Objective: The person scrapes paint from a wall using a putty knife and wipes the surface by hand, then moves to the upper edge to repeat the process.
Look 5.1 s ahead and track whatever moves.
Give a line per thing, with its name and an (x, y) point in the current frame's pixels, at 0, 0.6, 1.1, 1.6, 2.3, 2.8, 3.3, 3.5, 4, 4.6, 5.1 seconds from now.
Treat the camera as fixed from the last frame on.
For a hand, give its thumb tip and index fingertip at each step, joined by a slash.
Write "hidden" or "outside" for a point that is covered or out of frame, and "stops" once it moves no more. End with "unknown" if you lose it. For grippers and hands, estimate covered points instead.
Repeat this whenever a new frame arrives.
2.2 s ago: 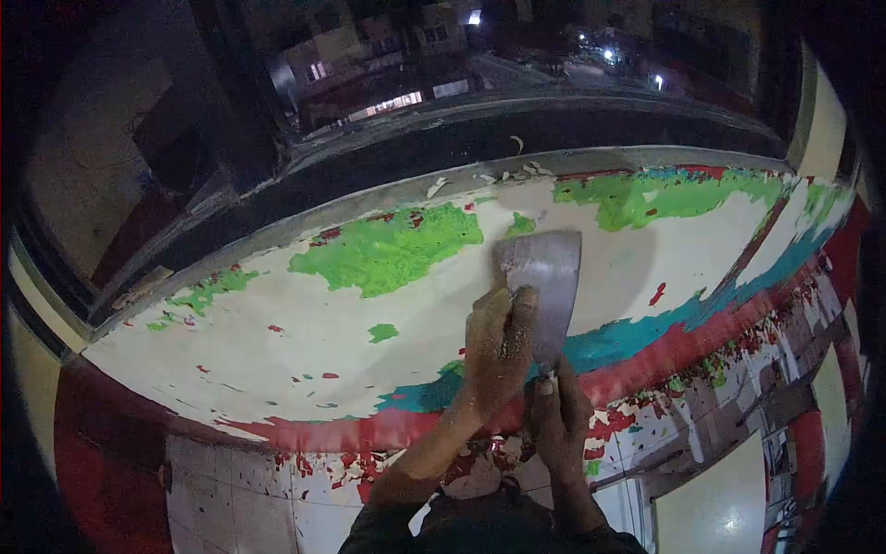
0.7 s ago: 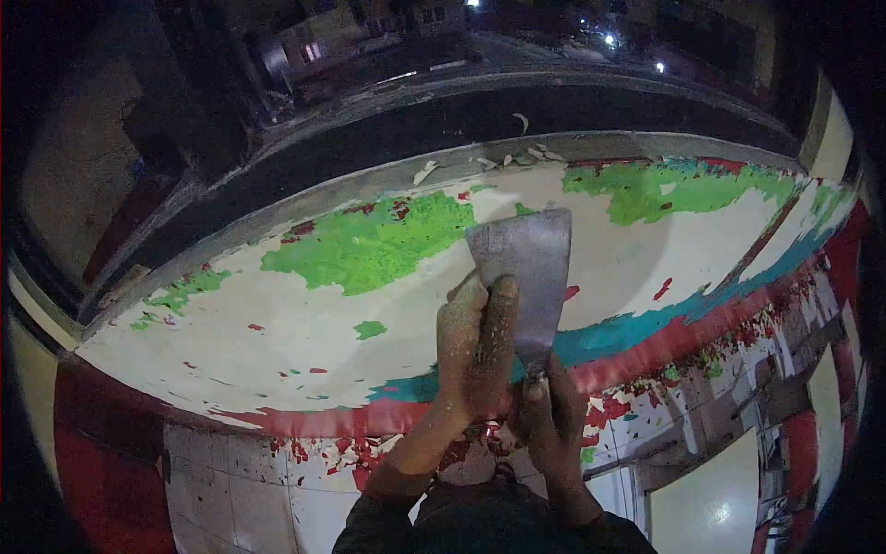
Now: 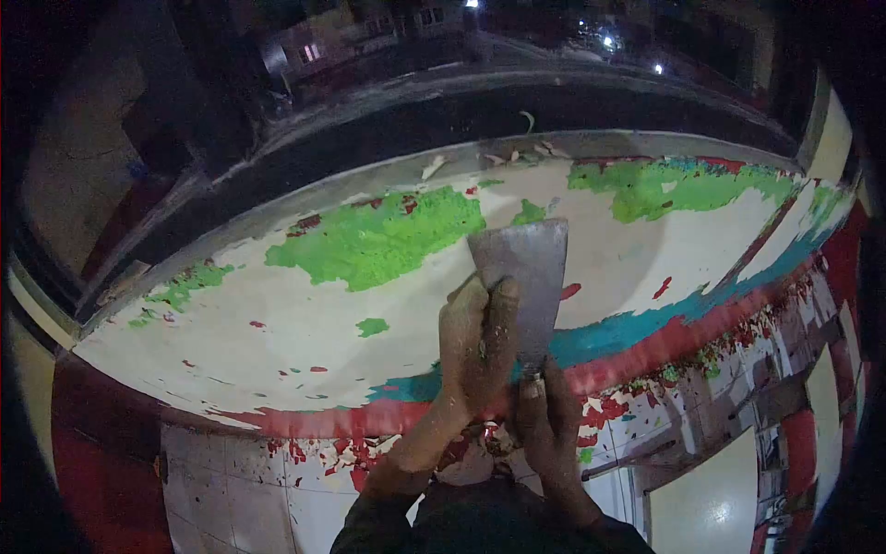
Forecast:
wide metal putty knife: (533, 302) (524, 304) (523, 307) (518, 295) (528, 307) (538, 301) (540, 286) (538, 274) (538, 284) (544, 281) (541, 270)
left hand: (509, 282)/(512, 289) (500, 283)/(505, 301) (494, 286)/(496, 307) (494, 275)/(498, 282) (510, 283)/(500, 295) (515, 278)/(504, 296) (518, 265)/(503, 291) (512, 254)/(500, 285) (518, 265)/(508, 287) (519, 257)/(513, 281) (516, 264)/(511, 283)
right hand: (533, 385)/(530, 352) (521, 389)/(523, 347) (518, 394)/(515, 355) (514, 384)/(514, 342) (527, 387)/(522, 353) (535, 391)/(533, 354) (539, 382)/(535, 343) (534, 374)/(539, 330) (535, 382)/(536, 341) (543, 379)/(543, 339) (545, 363)/(536, 322)

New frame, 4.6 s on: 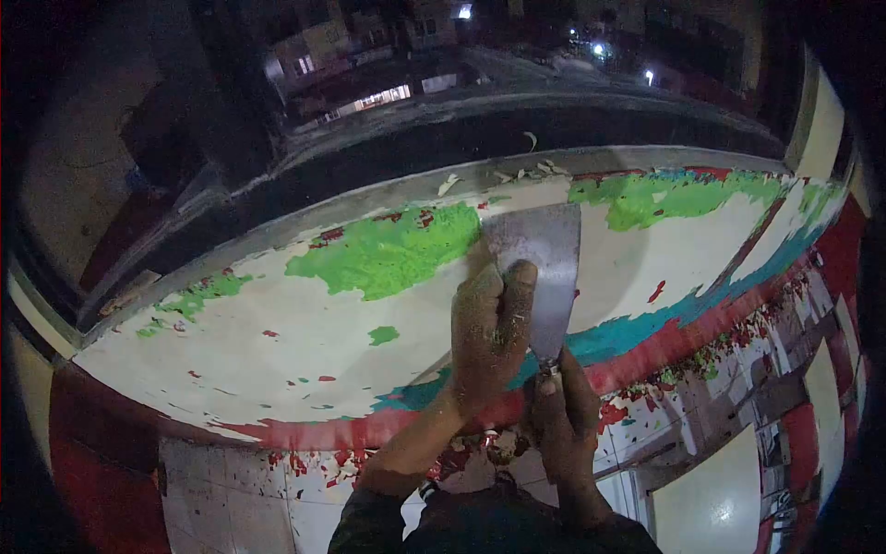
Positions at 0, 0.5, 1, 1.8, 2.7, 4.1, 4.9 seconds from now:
wide metal putty knife: (547, 287) (544, 277) (546, 294) (622, 284) (647, 347) (493, 473) (531, 422)
left hand: (525, 265)/(519, 288) (522, 272)/(516, 289) (539, 271)/(517, 298) (522, 305)/(491, 251) (530, 365)/(554, 332) (308, 380)/(241, 341) (424, 369)/(409, 337)
right hand: (548, 377)/(546, 341) (550, 362)/(539, 325) (548, 375)/(540, 336) (596, 369)/(598, 336) (642, 406)/(647, 384) (524, 485)/(524, 464) (583, 449)/(576, 416)

